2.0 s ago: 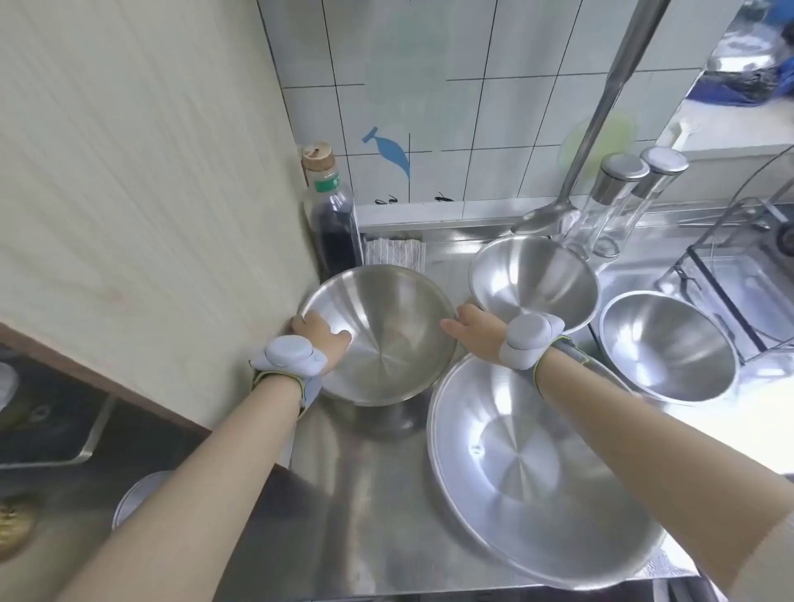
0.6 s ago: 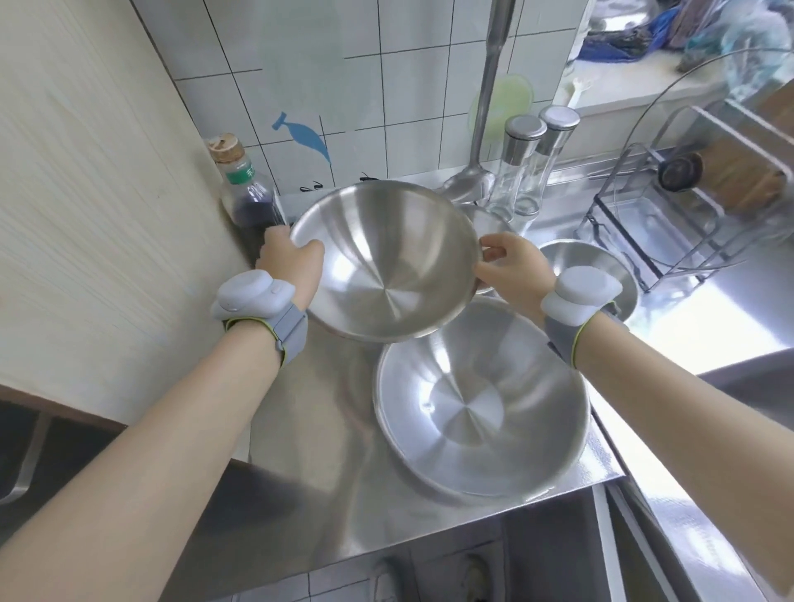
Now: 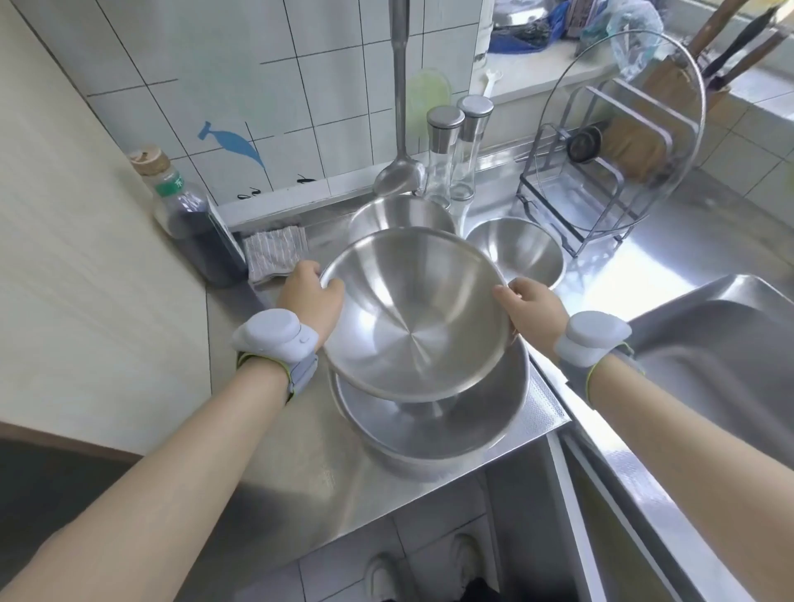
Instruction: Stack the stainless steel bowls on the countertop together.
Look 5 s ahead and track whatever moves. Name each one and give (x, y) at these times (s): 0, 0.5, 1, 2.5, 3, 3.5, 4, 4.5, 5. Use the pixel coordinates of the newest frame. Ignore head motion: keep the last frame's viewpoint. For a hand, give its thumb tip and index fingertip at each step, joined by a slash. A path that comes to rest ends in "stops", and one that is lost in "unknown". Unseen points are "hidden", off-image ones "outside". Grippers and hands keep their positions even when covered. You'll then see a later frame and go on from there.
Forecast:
second-largest steel bowl: (417, 314) (424, 360) (423, 367) (424, 375) stops
medium steel bowl: (401, 217) (401, 217) (401, 217) (398, 234) (372, 212) (408, 242) (429, 320) (425, 367) (421, 373)
left hand: (327, 278)/(317, 263) (345, 322)/(336, 313) (346, 315)/(340, 308) (358, 265)/(361, 270) (317, 231)/(319, 241) (343, 226)/(343, 239) (371, 281)/(359, 304) (367, 311)/(350, 334) (373, 307)/(348, 326)
right hand: (498, 286)/(505, 308) (505, 324)/(515, 351) (498, 321)/(522, 346) (450, 245)/(444, 256) (451, 223)/(457, 222) (477, 221)/(476, 247) (496, 302)/(510, 314) (492, 327)/(496, 328) (488, 314)/(493, 310)

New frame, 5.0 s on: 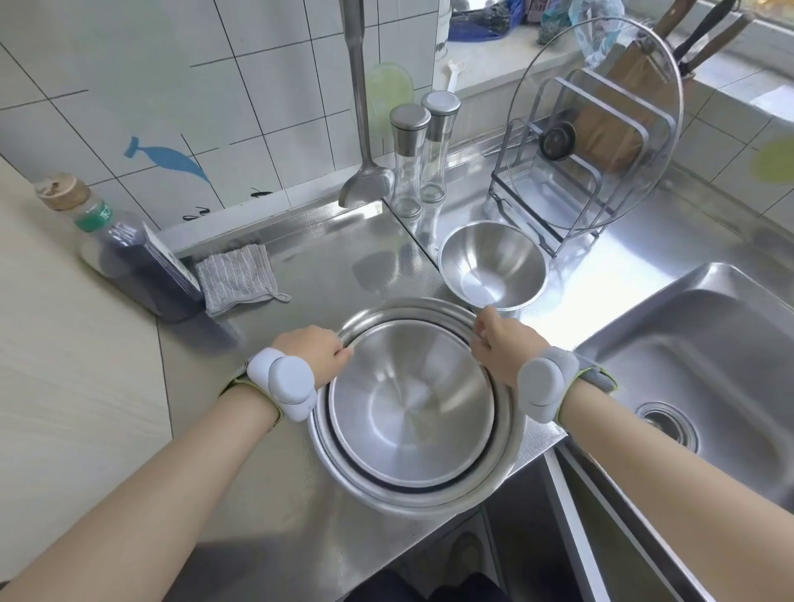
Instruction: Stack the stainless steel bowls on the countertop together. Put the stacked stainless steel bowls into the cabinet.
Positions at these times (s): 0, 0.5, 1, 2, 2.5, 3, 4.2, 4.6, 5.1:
largest steel bowl: (417, 407) (417, 407) (417, 407) (417, 407) (417, 407) (417, 407) (417, 407) (417, 405) (413, 474)
second-largest steel bowl: (414, 406) (414, 406) (414, 406) (414, 406) (414, 406) (414, 406) (414, 406) (415, 405) (411, 471)
medium steel bowl: (411, 402) (411, 402) (411, 402) (411, 402) (411, 402) (411, 402) (411, 402) (413, 402) (410, 468)
smallest steel bowl: (493, 266) (493, 266) (494, 266) (449, 253) (433, 294) (417, 369) (412, 404) (413, 406) (410, 471)
left hand: (350, 339)/(325, 366) (389, 275)/(384, 274) (394, 276)/(388, 278) (384, 237)/(388, 260) (367, 276)/(372, 304) (344, 348)/(336, 381) (323, 378)/(294, 354) (330, 393)/(326, 405) (323, 463)/(313, 454)
right hand: (476, 336)/(480, 331) (514, 297)/(529, 304) (509, 307)/(498, 316) (499, 289)/(496, 298) (496, 308)/(489, 291) (482, 373)/(484, 353) (502, 368)/(507, 337) (498, 375)/(489, 382) (506, 442)/(499, 453)

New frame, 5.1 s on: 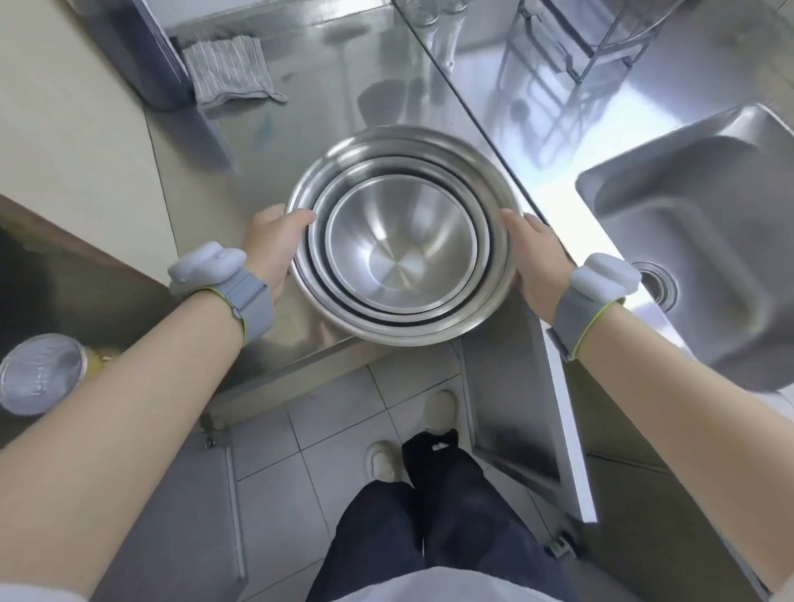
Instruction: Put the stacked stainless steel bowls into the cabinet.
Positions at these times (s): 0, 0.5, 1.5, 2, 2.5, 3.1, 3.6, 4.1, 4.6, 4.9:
largest steel bowl: (403, 236) (404, 325) (418, 444) (383, 411) (372, 386) (368, 332) (357, 301) (357, 302) (355, 293) (347, 273)
second-largest steel bowl: (402, 237) (402, 325) (417, 443) (383, 411) (372, 386) (368, 333) (357, 302) (357, 303) (356, 306) (350, 293)
medium steel bowl: (401, 240) (401, 325) (414, 440) (381, 411) (371, 385) (368, 334) (356, 303) (357, 303) (356, 307) (349, 294)
smallest steel bowl: (401, 243) (400, 327) (415, 444) (383, 413) (372, 387) (368, 335) (357, 304) (357, 305) (356, 309) (350, 295)
left hand: (316, 216)/(307, 213) (305, 297)/(304, 294) (341, 447)/(339, 447) (324, 418)/(328, 416) (320, 389)/(323, 392) (315, 342)/(312, 335) (304, 310)/(304, 304) (307, 350)/(313, 344) (351, 351)/(361, 350) (344, 328)/(353, 329)
right hand: (498, 212)/(489, 231) (504, 303)/(495, 314) (489, 393)/(481, 396) (436, 374)/(435, 377) (420, 349)/(418, 350) (418, 302)/(417, 307) (403, 274)/(406, 276) (418, 326)/(407, 331) (396, 340)/(386, 345) (384, 318)/(375, 321)

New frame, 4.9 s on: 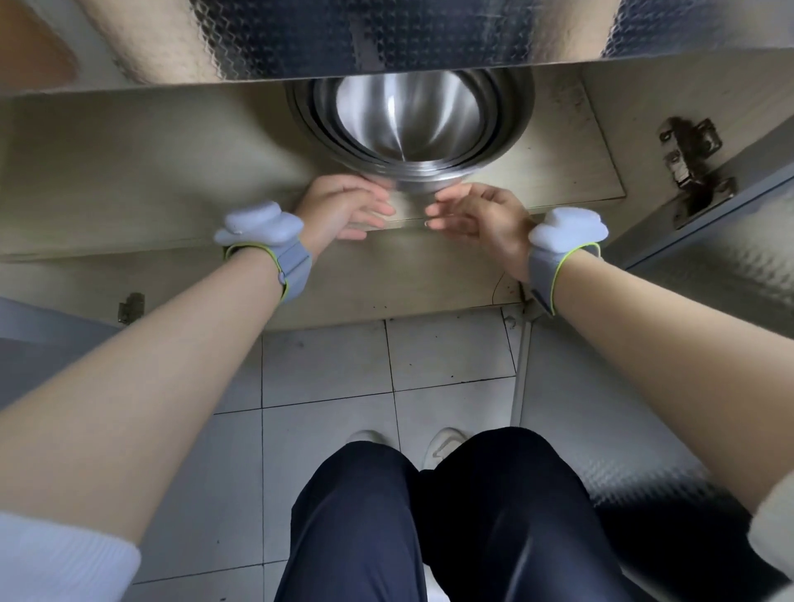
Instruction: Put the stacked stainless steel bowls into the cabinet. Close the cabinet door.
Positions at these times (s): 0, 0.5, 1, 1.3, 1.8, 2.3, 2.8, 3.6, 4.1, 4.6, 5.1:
olive cabinet door with metal frame: (37, 350) (37, 350) (37, 350) (37, 350) (37, 350) (37, 350) outside outside (21, 438) (91, 378) (130, 327)
left hand: (375, 195)/(393, 198) (347, 212)/(358, 207) (200, 427)/(220, 418) (87, 556)/(113, 546) outside outside outside outside (197, 581)/(212, 582) (201, 501)/(235, 492) (249, 415)/(280, 408)
right hand: (454, 207)/(439, 200) (412, 218)/(398, 209) (261, 400)/(248, 399) (144, 522)/(138, 523) outside outside outside outside outside (272, 511)/(270, 511) (321, 425)/(297, 431)

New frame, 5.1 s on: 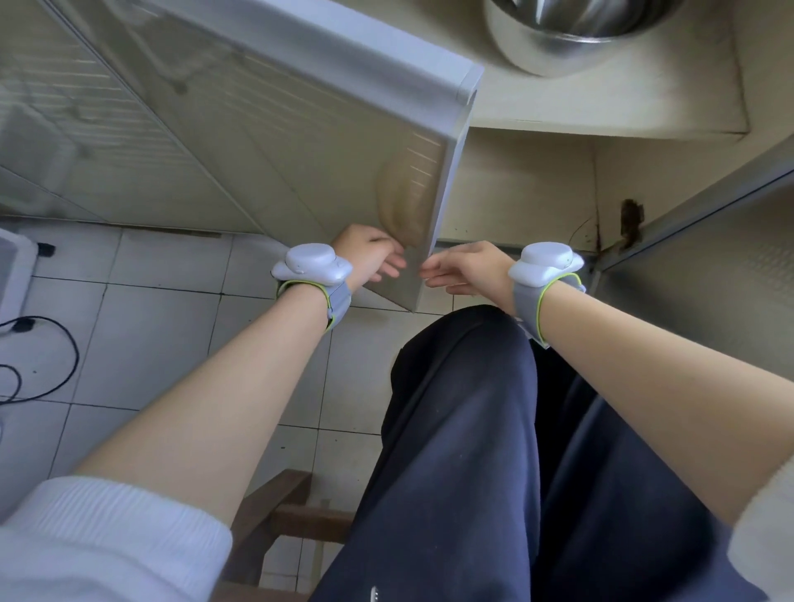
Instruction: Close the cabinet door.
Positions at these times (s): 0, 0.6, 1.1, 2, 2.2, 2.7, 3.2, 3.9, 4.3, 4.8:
olive cabinet door with metal frame: (316, 149) (313, 118) (310, 89) (296, 102) stops
olive cabinet door with metal frame: (707, 279) (707, 279) (707, 279) (707, 279) (707, 279) (707, 279) (707, 279) (707, 279) (731, 264) (652, 213)
left hand: (385, 245)/(403, 252) (418, 192)/(428, 198) (424, 154)/(436, 161) (416, 170)/(430, 176) (426, 181)/(440, 187) (468, 179)/(485, 184) (702, 194)/(706, 204) outside outside (744, 277)/(758, 315)
right hand: (443, 261)/(418, 268) (466, 209)/(443, 211) (468, 165)/(451, 171) (478, 185)/(462, 188) (480, 194)/(466, 194) (518, 202)/(496, 207) (786, 224)/(718, 229) outside outside outside

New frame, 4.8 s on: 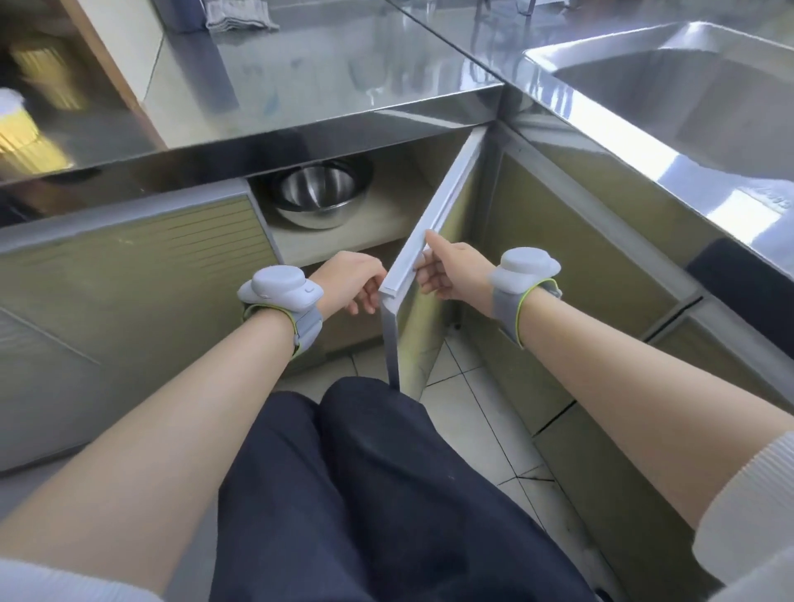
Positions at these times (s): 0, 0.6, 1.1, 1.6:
olive cabinet door with metal frame: (432, 273) (395, 247) (386, 246) (385, 243)
left hand: (378, 281)/(384, 293) (280, 247)/(303, 244) (275, 217)/(286, 212) (272, 213)/(282, 206)
right hand: (424, 233)/(414, 270) (327, 231)/(323, 240) (311, 202)/(304, 202) (310, 194)/(302, 197)

